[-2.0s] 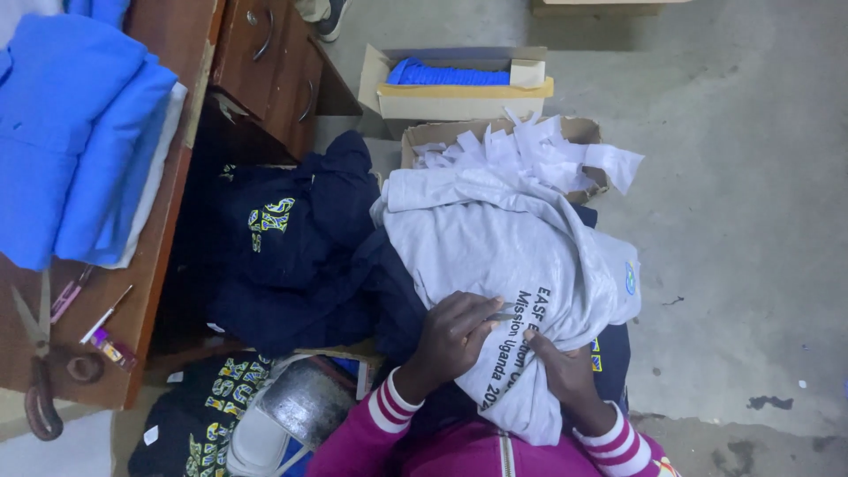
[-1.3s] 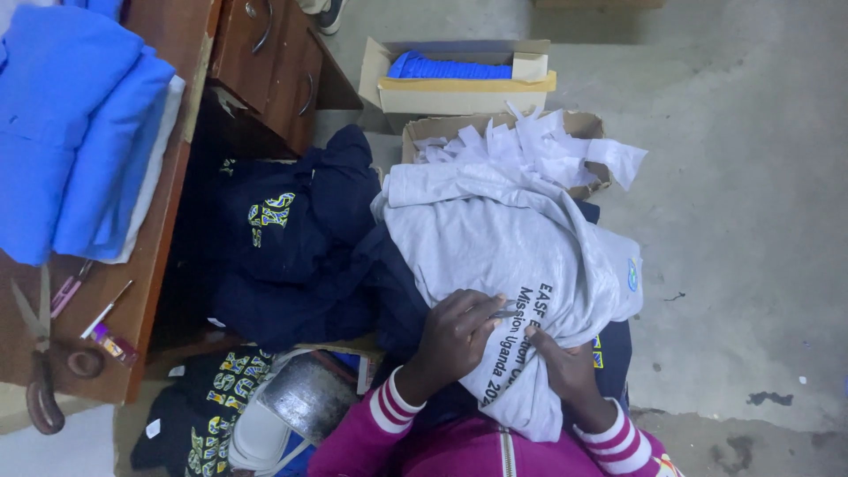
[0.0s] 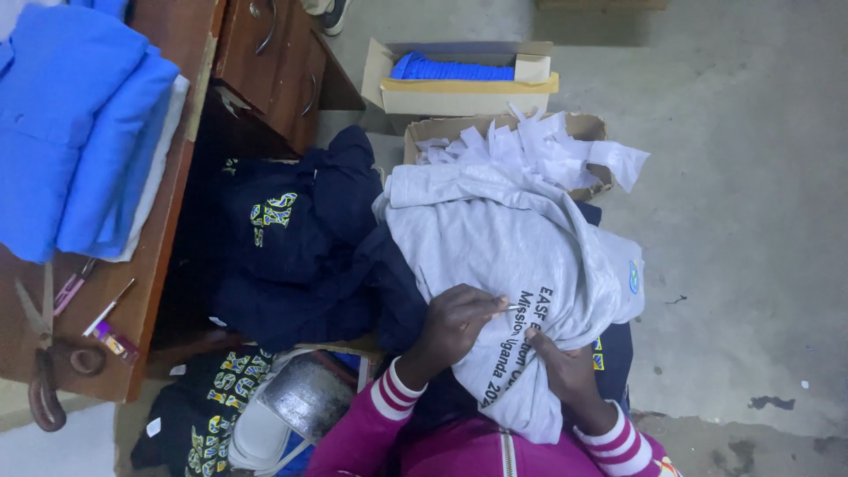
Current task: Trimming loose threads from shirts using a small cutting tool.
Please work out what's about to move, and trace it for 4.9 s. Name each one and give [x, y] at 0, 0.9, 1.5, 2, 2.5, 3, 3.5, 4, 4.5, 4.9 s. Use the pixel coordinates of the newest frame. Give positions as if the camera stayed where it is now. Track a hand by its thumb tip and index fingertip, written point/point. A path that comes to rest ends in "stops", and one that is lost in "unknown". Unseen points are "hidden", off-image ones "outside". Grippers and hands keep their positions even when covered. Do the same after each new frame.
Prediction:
small metal thread snips: [506, 310] [498, 348] [500, 343] [507, 339] [508, 332] [512, 336] [491, 329] [549, 403] [534, 375] [535, 374]
left hand: [496, 307]/[508, 301] [489, 352]/[495, 335] [494, 347]/[503, 329] [493, 339]/[506, 335] [497, 338]/[503, 324] [497, 337]/[511, 328] [489, 330]/[492, 310] [537, 403]/[548, 390] [521, 381]/[533, 362] [527, 379]/[538, 365]
right hand: [531, 330]/[538, 299] [529, 340]/[531, 312] [533, 337]/[538, 305] [532, 338]/[540, 304] [531, 340]/[541, 302] [528, 342]/[536, 305] [528, 356]/[536, 311] [588, 336]/[560, 324] [569, 351]/[559, 320] [568, 353]/[557, 326]

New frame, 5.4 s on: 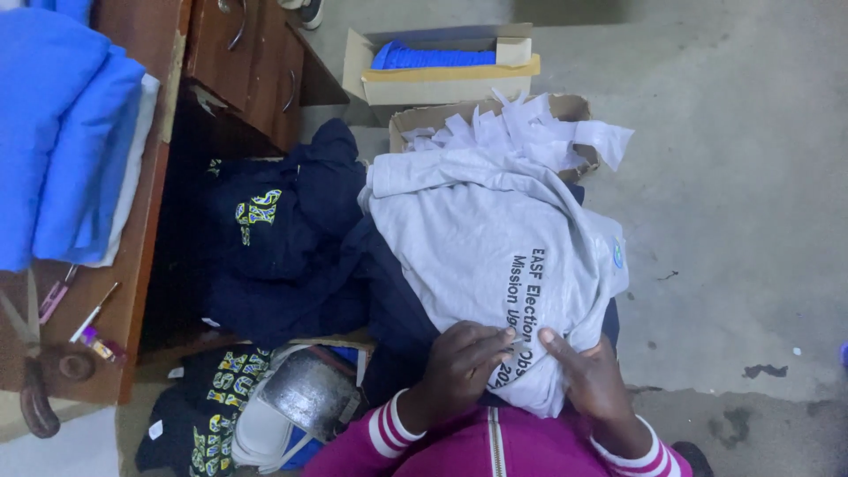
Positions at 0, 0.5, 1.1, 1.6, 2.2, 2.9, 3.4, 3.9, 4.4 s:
small metal thread snips: [513, 343] [526, 382] [540, 365] [508, 331] [506, 331] [509, 337] [503, 332] [518, 349] [535, 371]
left hand: [505, 351]/[510, 334] [509, 383]/[521, 365] [532, 374]/[542, 365] [497, 335]/[505, 319] [498, 334]/[504, 323] [498, 342]/[507, 333] [493, 337]/[499, 324] [506, 356]/[512, 343] [525, 380]/[535, 364]
right hand: [544, 333]/[541, 299] [558, 323]/[544, 283] [540, 315]/[526, 295] [546, 310]/[545, 273] [545, 315]/[546, 275] [540, 321]/[542, 278] [540, 321]/[542, 277] [549, 325]/[550, 281] [519, 323]/[511, 297]

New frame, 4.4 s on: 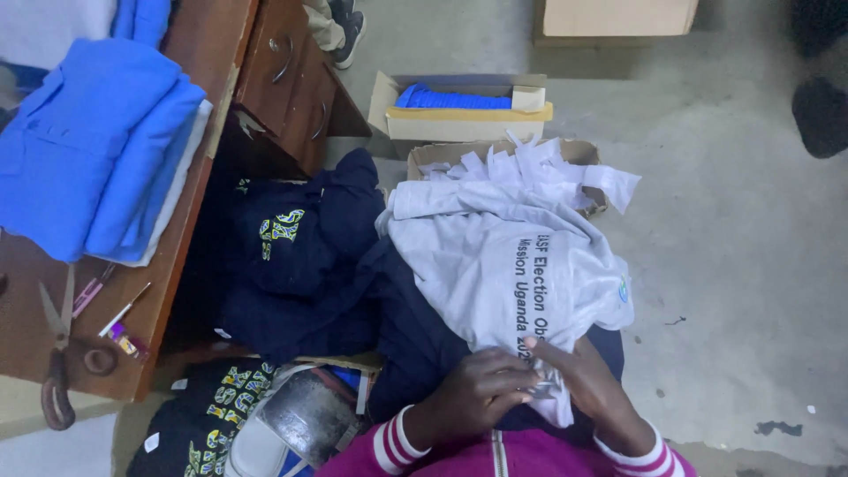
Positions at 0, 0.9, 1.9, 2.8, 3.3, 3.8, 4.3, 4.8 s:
small metal thread snips: [541, 386] [506, 345] [506, 352] [509, 342] stops
left hand: [531, 394]/[541, 379] [497, 351]/[500, 331] [506, 357]/[508, 335] [496, 347]/[507, 335] [501, 354]/[508, 335] stops
right hand: [526, 341]/[519, 318] [535, 324]/[532, 299] [540, 323]/[529, 305] [538, 326]/[532, 318] [543, 321]/[550, 292] [545, 317]/[548, 293] [548, 317]/[545, 308] [551, 315]/[549, 296]

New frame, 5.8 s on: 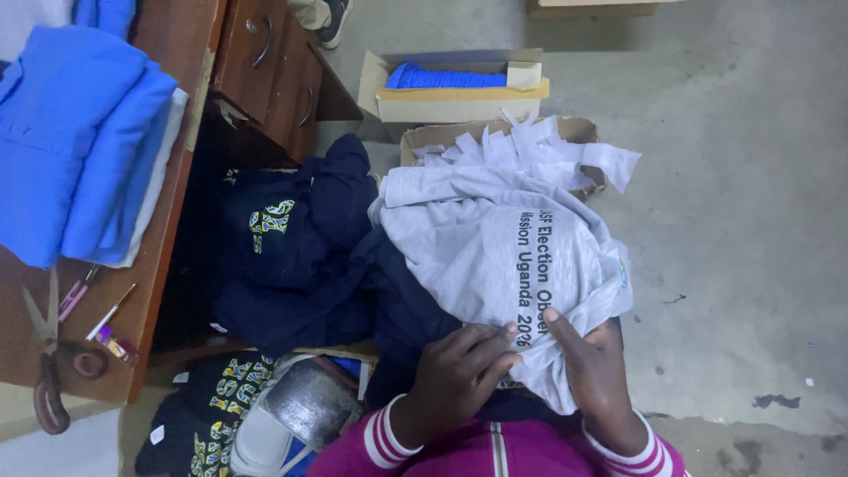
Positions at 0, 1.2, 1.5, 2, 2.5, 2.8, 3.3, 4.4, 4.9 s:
right hand: [546, 307]/[542, 282] [549, 307]/[545, 282] [548, 308]/[550, 279] [548, 308]/[547, 276] [548, 308]/[553, 277] [546, 309]/[543, 289] [548, 308]/[548, 280] [539, 345]/[535, 300] [534, 344]/[538, 306]

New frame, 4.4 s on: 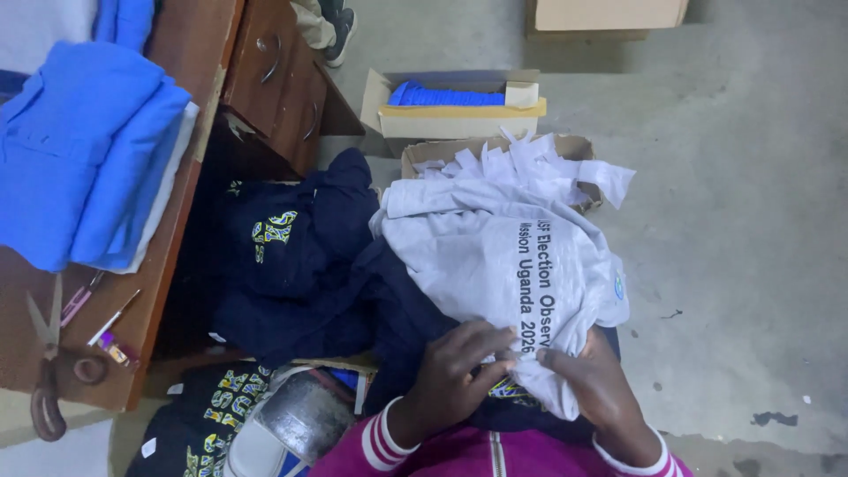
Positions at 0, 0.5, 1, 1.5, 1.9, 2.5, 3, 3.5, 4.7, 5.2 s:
small metal thread snips: [514, 355] [514, 360] [516, 361] [512, 357] [512, 358] [510, 357] [511, 355] [513, 355] [510, 348] [522, 404]
left hand: [512, 360]/[513, 332] [508, 367]/[509, 340] [511, 367]/[514, 339] [511, 364]/[510, 337] [510, 363]/[512, 336] [509, 363]/[511, 337] [508, 361]/[511, 334] [509, 361]/[513, 336] [499, 356]/[511, 335] [539, 417]/[541, 375]
right hand: [537, 351]/[533, 308] [532, 350]/[536, 313] [533, 349]/[536, 312] [528, 350]/[530, 320] [528, 348]/[527, 317] [527, 346]/[527, 312] [531, 339]/[523, 325] [530, 340]/[527, 335] [530, 341]/[554, 351] [552, 320]/[548, 288]

